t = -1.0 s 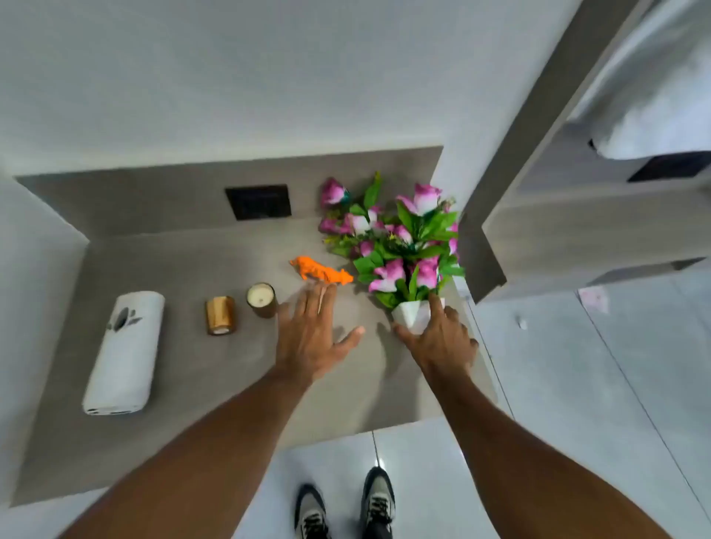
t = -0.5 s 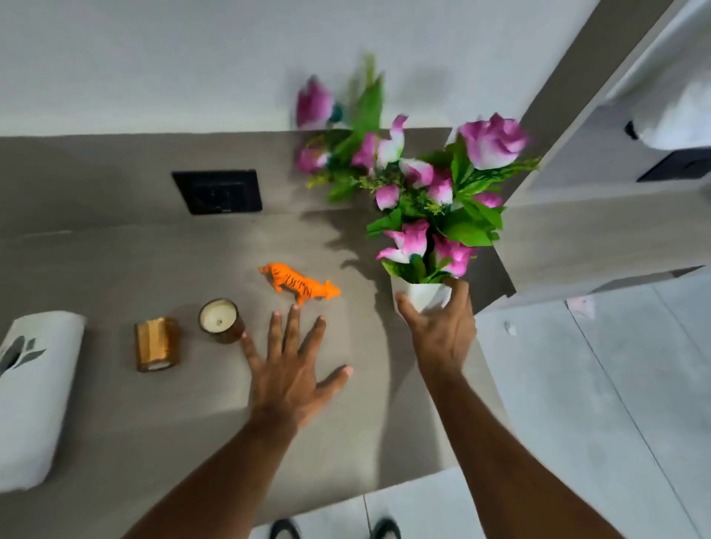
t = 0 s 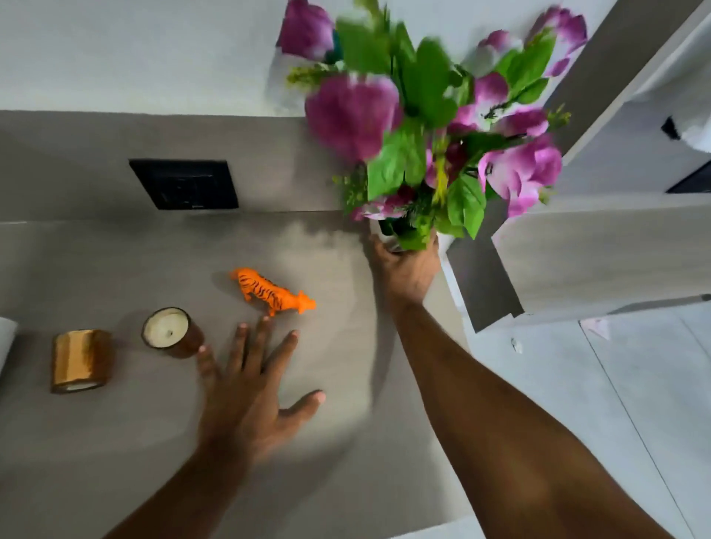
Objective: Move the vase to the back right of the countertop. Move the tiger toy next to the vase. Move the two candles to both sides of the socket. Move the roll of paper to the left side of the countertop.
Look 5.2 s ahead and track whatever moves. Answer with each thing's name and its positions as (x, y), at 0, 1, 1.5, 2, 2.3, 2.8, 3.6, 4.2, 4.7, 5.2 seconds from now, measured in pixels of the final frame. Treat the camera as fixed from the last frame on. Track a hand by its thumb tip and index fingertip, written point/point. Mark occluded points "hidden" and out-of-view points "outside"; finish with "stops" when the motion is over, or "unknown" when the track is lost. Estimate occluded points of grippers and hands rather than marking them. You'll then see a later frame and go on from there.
orange tiger toy: (270, 292) (264, 290) (319, 232) stops
gold candle: (82, 359) (82, 359) (82, 359) (82, 359) (84, 358) (131, 240) (142, 219) stops
gold candle: (172, 332) (172, 332) (172, 332) (172, 332) (176, 328) (234, 222) stops
white roll with grey leaf logo: (6, 339) (6, 339) (6, 339) (6, 339) (6, 339) (6, 339) outside outside outside outside
left hand: (317, 397)/(290, 339) (296, 407)/(263, 338) (293, 407)/(259, 336) (66, 387)/outside (106, 331)/(67, 342) (160, 252)/(122, 229) outside outside outside (147, 331)/(82, 301)
right hand: (370, 233)/(407, 228) (268, 314)/(269, 278) (313, 247)/(324, 229) (189, 343)/(212, 292) (151, 354)/(171, 306) (213, 233)/(240, 210) (66, 358)/(75, 295) (45, 342)/(68, 284) (47, 342)/(68, 282) (160, 335)/(181, 293)

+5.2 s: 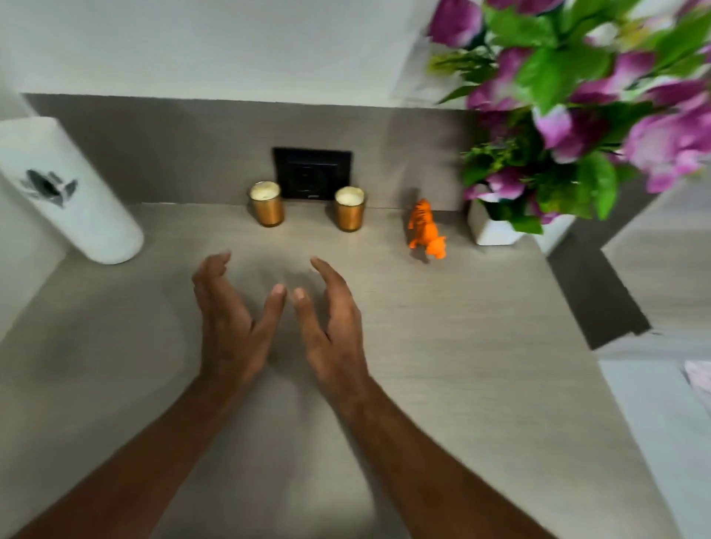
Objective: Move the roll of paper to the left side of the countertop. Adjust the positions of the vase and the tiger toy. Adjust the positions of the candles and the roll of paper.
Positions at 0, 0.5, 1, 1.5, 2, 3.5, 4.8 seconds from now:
white vase with pink flowers: (495, 223) (495, 223) (512, 219) (516, 223) (516, 223) (516, 223) hidden
orange tiger toy: (425, 230) (425, 230) (425, 230) (425, 230) (425, 226) (451, 230) hidden
gold candle: (350, 208) (350, 208) (350, 208) (350, 208) (350, 208) (361, 200) (343, 194)
white roll with grey leaf logo: (69, 194) (69, 194) (69, 194) (69, 194) (69, 194) (69, 194) (62, 160)
left hand: (280, 288)/(231, 254) (492, 264)/(481, 245) (494, 213)/(493, 211) (490, 266)/(476, 248) (390, 321)/(364, 276) (282, 212)/(237, 189) (127, 195)/(58, 194)
right hand: (295, 289)/(311, 257) (552, 257)/(544, 243) (552, 227)/(548, 211) (564, 261)/(562, 250) (418, 242)/(425, 217) (343, 207)/(382, 182) (174, 278)/(183, 238)

